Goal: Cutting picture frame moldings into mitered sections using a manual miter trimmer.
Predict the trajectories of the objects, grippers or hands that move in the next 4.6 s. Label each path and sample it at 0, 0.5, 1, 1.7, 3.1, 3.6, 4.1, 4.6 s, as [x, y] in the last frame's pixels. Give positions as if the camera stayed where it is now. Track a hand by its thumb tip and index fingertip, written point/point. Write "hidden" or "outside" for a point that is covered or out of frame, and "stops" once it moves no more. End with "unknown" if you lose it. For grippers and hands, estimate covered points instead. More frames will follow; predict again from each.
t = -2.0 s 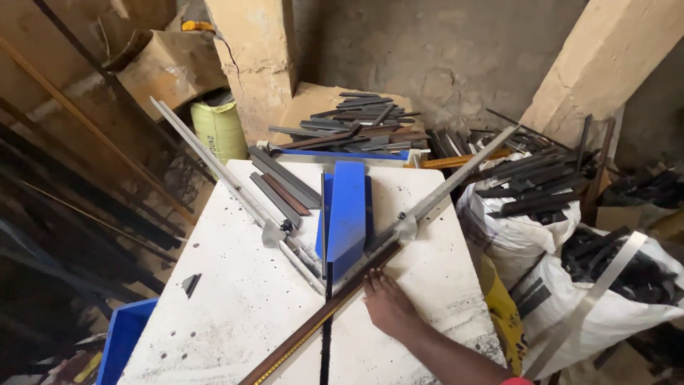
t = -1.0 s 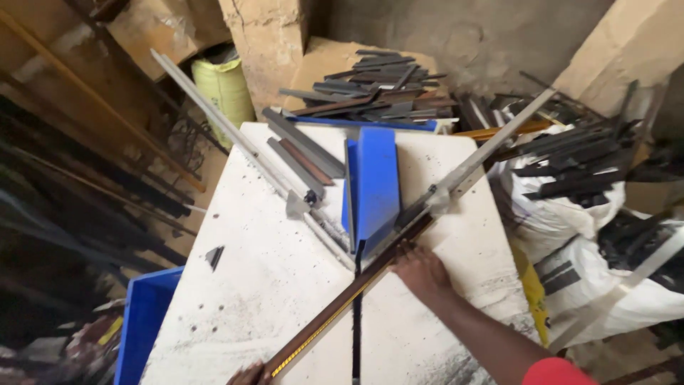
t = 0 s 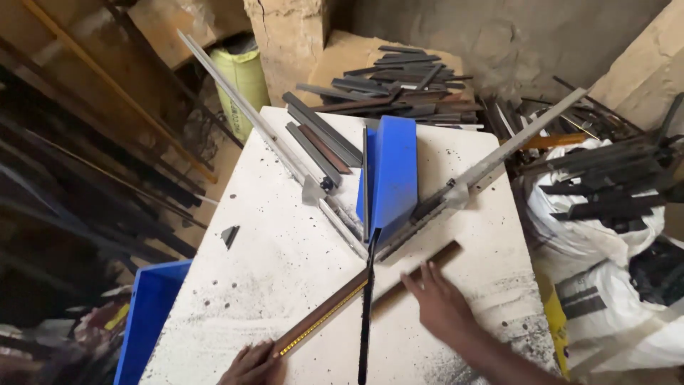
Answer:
long brown molding strip with gold trim: [315, 321] [378, 301] [357, 298] [349, 291] [358, 297] [354, 287] [333, 317] [326, 308]
short brown molding piece 1: [417, 278] [494, 356] stops
short brown molding piece 3: hidden hidden hidden hidden hidden hidden [427, 253] [411, 286]
left hand: [275, 372]/[276, 357] [354, 353]/[359, 334] [282, 372]/[282, 357] [281, 365]/[288, 341] [298, 359]/[300, 345] [286, 358]/[293, 337] [285, 365]/[285, 349] [282, 363]/[288, 341]
right hand: [430, 300]/[407, 274] [402, 302]/[410, 273] [411, 266]/[420, 244] [412, 248]/[422, 228] [411, 269]/[426, 240] [410, 249]/[431, 236] [409, 282]/[418, 256] [385, 330]/[394, 292]

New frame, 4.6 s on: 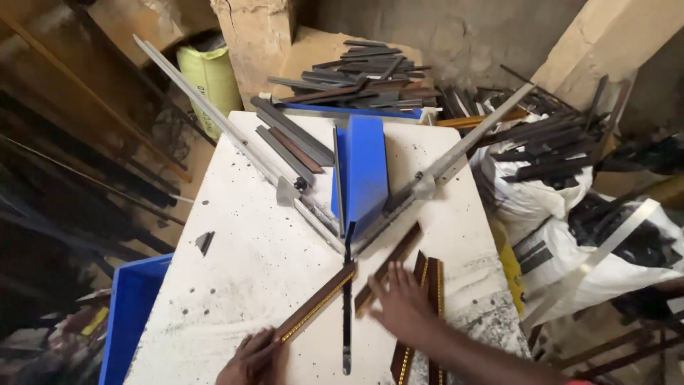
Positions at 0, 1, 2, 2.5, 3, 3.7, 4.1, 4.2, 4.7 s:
long brown molding strip with gold trim: [312, 306] [341, 290] [312, 312] [363, 307] [343, 291] [328, 289] [313, 323] [326, 328] [355, 289]
short brown molding piece 3: [388, 267] [432, 311] stops
short brown molding piece 4: hidden hidden [400, 267] [435, 297] stops
short brown molding piece 5: hidden hidden hidden hidden hidden hidden [414, 293] [429, 309] [434, 312]
left hand: [272, 364]/[276, 342] [288, 355]/[292, 339] [268, 367]/[274, 345] [330, 342]/[334, 328] [264, 356]/[266, 343] [268, 369]/[271, 348] [276, 370]/[274, 356] [292, 375]/[290, 361] [318, 351]/[321, 339]
right hand: [370, 319]/[376, 283] [384, 262]/[395, 236] [392, 275]/[396, 248] [370, 327]/[381, 290] [389, 258]/[397, 232] [384, 244]/[399, 219] [395, 309]/[399, 280] [406, 333]/[412, 307] [389, 268]/[399, 243]

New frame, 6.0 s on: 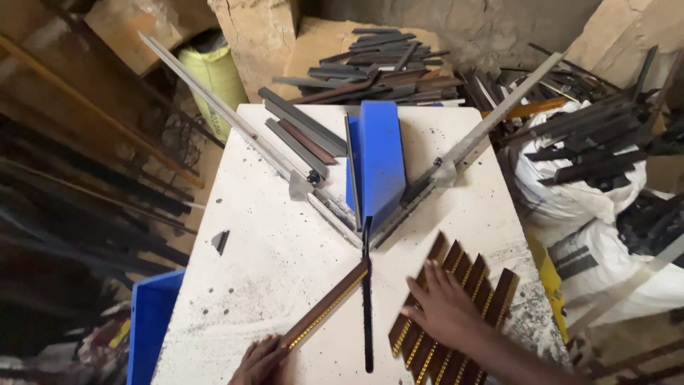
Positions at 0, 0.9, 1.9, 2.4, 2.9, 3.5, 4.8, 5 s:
long brown molding strip with gold trim: [323, 308] [349, 288] [318, 314] [363, 283] [348, 279] [337, 282] [352, 278] [348, 277]
short brown molding piece 6: [418, 291] [429, 302] stops
short brown molding piece 7: hidden hidden [419, 312] [431, 283] stops
left hand: [278, 366]/[283, 346] [304, 350]/[306, 334] [279, 367]/[281, 348] [327, 333]/[331, 316] [291, 361]/[292, 343] [281, 344]/[287, 324] [289, 360]/[291, 335] [292, 344]/[299, 326]
right hand: [403, 302]/[406, 266] [387, 262]/[403, 230] [396, 307]/[400, 275] [378, 283]/[390, 257] [389, 247]/[400, 221] [392, 237]/[409, 208] [402, 242]/[415, 215] [402, 236]/[419, 217]

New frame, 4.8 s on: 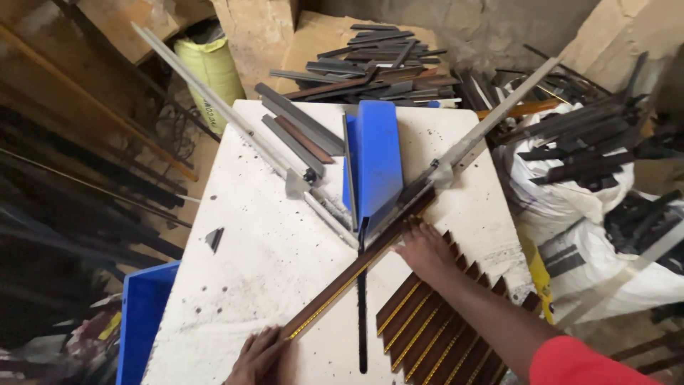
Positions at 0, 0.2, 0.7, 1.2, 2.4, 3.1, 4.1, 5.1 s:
long brown molding strip with gold trim: [342, 283] [337, 284] [315, 308] [351, 302] [347, 274] [365, 300] [382, 240] [396, 258]
short brown molding piece 9: hidden hidden [402, 243] [402, 300] stops
left hand: [278, 365]/[280, 340] [279, 351]/[287, 332] [277, 353]/[286, 332] [335, 317]/[334, 307] [286, 340]/[291, 323] [326, 335]/[331, 320] [245, 341]/[241, 329] [283, 348]/[283, 332]
right hand: [393, 247]/[407, 220] [393, 241]/[412, 221] [407, 256]/[396, 240] [379, 295]/[385, 266] [405, 235]/[403, 216] [419, 320]/[403, 295] [400, 247]/[413, 244] [439, 256]/[427, 235]

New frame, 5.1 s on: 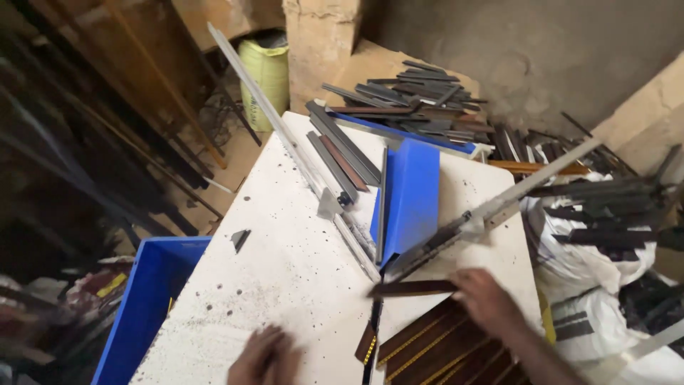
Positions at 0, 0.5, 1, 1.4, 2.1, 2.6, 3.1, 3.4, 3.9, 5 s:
long brown molding strip with gold trim: [415, 288] [354, 293] [358, 269] [350, 251] [272, 314] [255, 326] stops
short brown molding piece 9: [417, 329] [417, 329] [417, 329] [417, 329] hidden hidden hidden hidden [442, 364] [371, 276]
short brown molding piece 10: hidden hidden hidden hidden [428, 325] [369, 289] [368, 275] [365, 264] [334, 301] [239, 338]
left hand: [277, 348]/[281, 333] [359, 300]/[350, 273] [352, 276]/[351, 242] [353, 265]/[344, 225] [302, 318]/[288, 292] [364, 297]/[354, 269] [362, 289]/[347, 242] [365, 282]/[350, 232] [345, 320]/[331, 275] [354, 276]/[358, 246]

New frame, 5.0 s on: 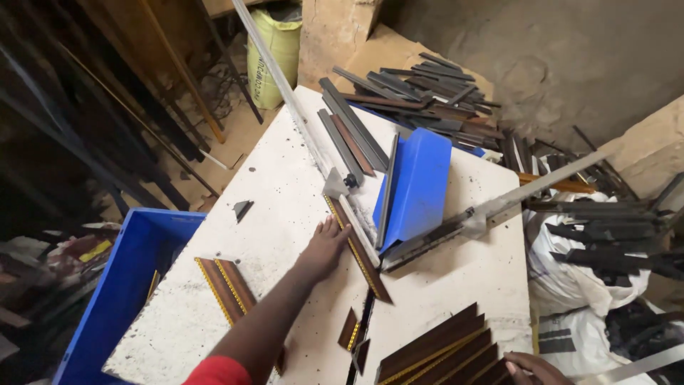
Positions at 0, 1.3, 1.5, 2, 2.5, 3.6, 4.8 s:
short brown molding piece 8: hidden [406, 304] [406, 303] [599, 357] outside [428, 312] [560, 356]
short brown molding piece 9: [358, 249] [337, 241] [338, 244] [339, 248] [339, 244] [339, 244] [349, 243]
left hand: [341, 252]/[346, 223] [342, 258]/[335, 222] [340, 263]/[332, 224] [344, 263]/[333, 221] [338, 257]/[330, 217] [343, 260]/[332, 217] [346, 254]/[337, 212]
right hand: [509, 360]/[507, 351] [460, 334]/[449, 306] [467, 328]/[448, 299] [596, 373]/[590, 348] outside/[622, 373] [477, 335]/[452, 305] outside/[602, 373]

